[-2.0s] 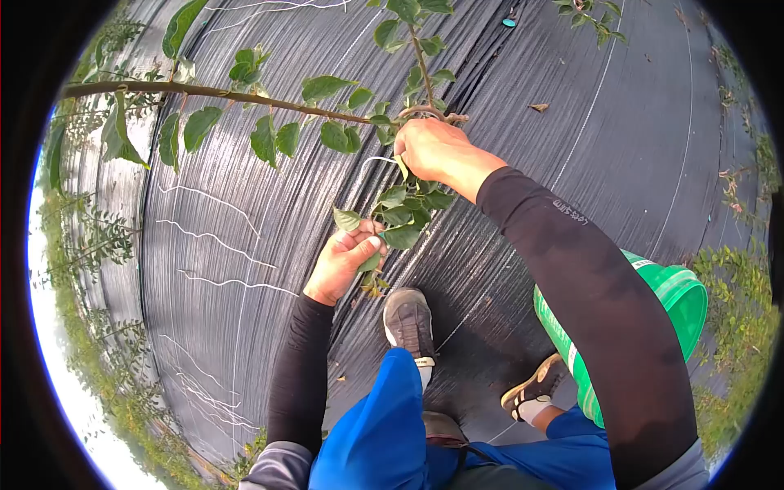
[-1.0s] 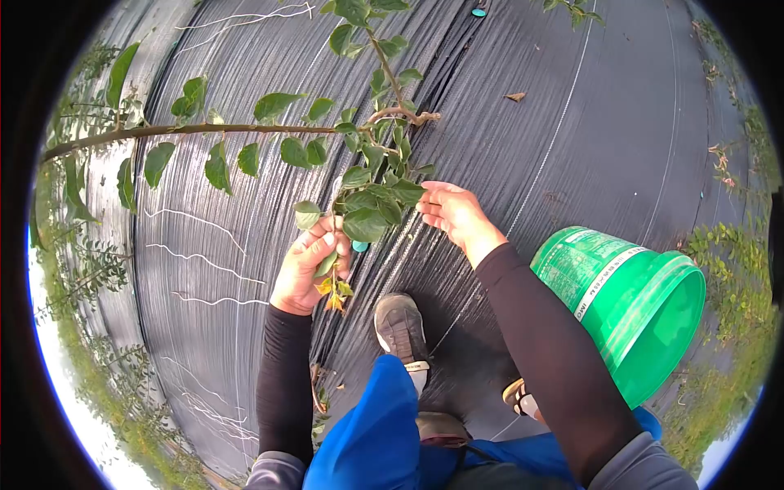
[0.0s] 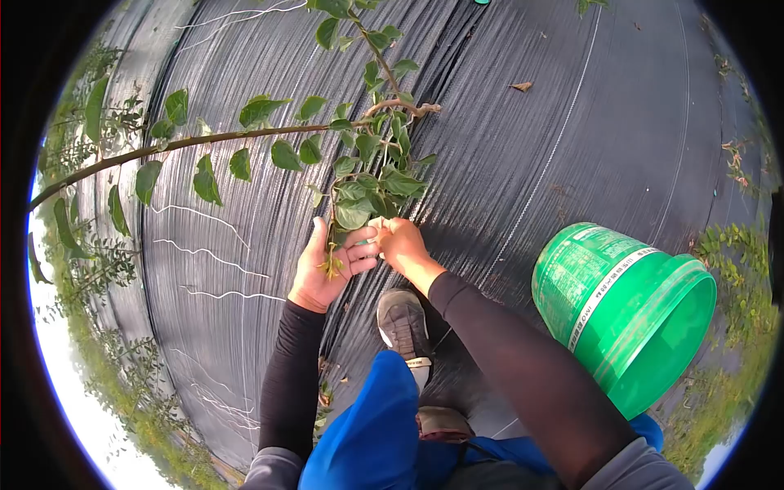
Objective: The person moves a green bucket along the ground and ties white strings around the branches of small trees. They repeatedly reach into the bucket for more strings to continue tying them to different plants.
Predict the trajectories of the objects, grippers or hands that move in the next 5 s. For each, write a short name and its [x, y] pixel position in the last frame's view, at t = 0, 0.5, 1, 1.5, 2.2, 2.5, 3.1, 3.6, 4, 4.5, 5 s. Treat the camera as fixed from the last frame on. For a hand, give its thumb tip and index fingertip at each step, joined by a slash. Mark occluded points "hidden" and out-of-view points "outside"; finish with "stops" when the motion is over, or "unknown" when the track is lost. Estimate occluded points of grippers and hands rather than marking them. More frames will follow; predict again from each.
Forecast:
white string: [339, 219] [341, 234] [347, 104] [406, 85] [508, 67] [536, 154] [479, 329] [516, 439] [489, 388] [481, 377] [496, 413]
left hand: [314, 218]/[363, 222] [361, 240]/[368, 248] [255, 102]/[266, 104] outside [255, 102]/[260, 87] [293, 189]/[292, 178] [379, 423]/[367, 396] [402, 436]/[400, 397] [389, 477]/[351, 419] unknown
right hand: [378, 231]/[372, 231] [422, 214]/[416, 216] [473, 124]/[466, 128] outside [592, 28]/[608, 34] [646, 216]/[640, 209] [497, 385]/[496, 372] [517, 475]/[512, 468] [516, 426]/[509, 424] [505, 417]/[504, 411] [510, 445]/[501, 443]

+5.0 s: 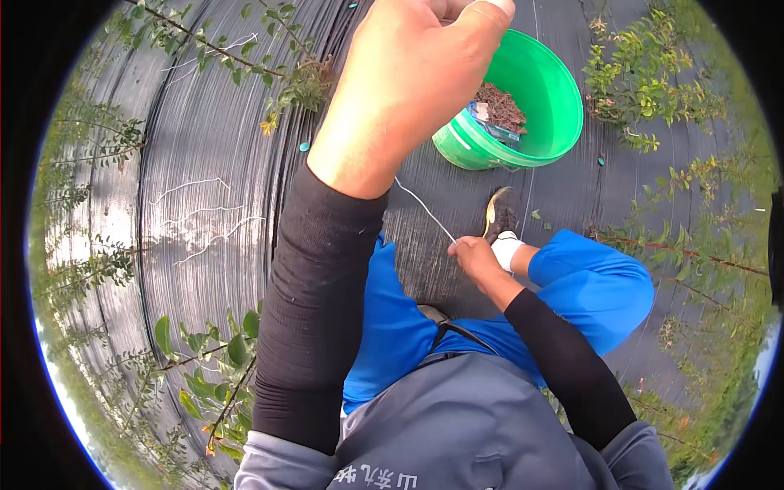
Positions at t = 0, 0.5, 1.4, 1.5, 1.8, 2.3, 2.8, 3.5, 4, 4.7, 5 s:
white string: [420, 205] [400, 171] [242, 109] [238, 110] [181, 128] hidden hidden hidden hidden hidden hidden
white string: hidden hidden hidden hidden hidden hidden hidden hidden [595, 274] [579, 243] [602, 187]
left hand: [498, 6]/outside [480, 16]/outside [454, 182]/[439, 175] [451, 179]/[438, 174] [413, 111]/[398, 76] [445, 6]/outside [420, 46]/[401, 12] [398, 107]/[391, 79] [440, 115]/[434, 83] [516, 156]/[506, 95] [490, 129]/[455, 70]
right hand: [458, 248]/[452, 255] [556, 294]/[549, 305] [498, 201]/[479, 206] [497, 197]/[480, 203] [438, 146]/[426, 150] [396, 181]/[398, 159] [626, 296]/[622, 291] [632, 285]/[631, 281] [594, 301]/[591, 300] [550, 256]/[550, 255] [611, 149]/[611, 150]

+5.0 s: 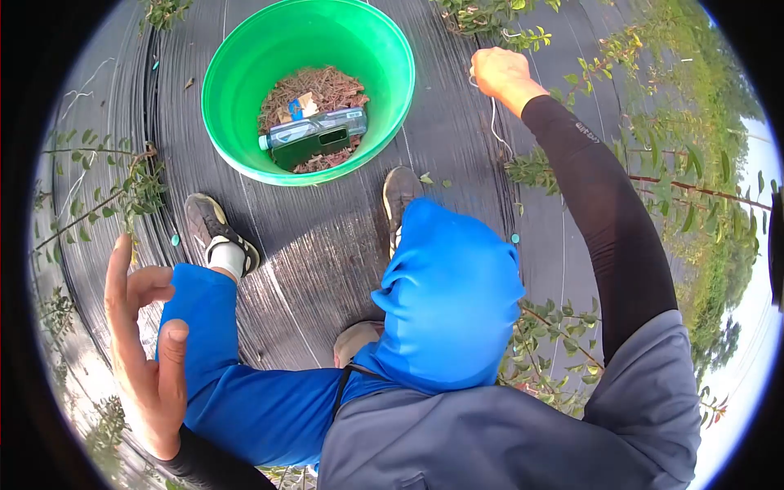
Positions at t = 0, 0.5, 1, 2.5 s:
white string: [494, 119] [529, 97] [537, 75] [537, 75]
left hand: [178, 319]/[125, 238] [169, 199]/[145, 159] [200, 193]/[183, 146] [227, 209]/[208, 185]
right hand: [484, 73]/[486, 73] [531, 36]/[555, 36] [500, 151]/[512, 136] [505, 204]/[512, 191]

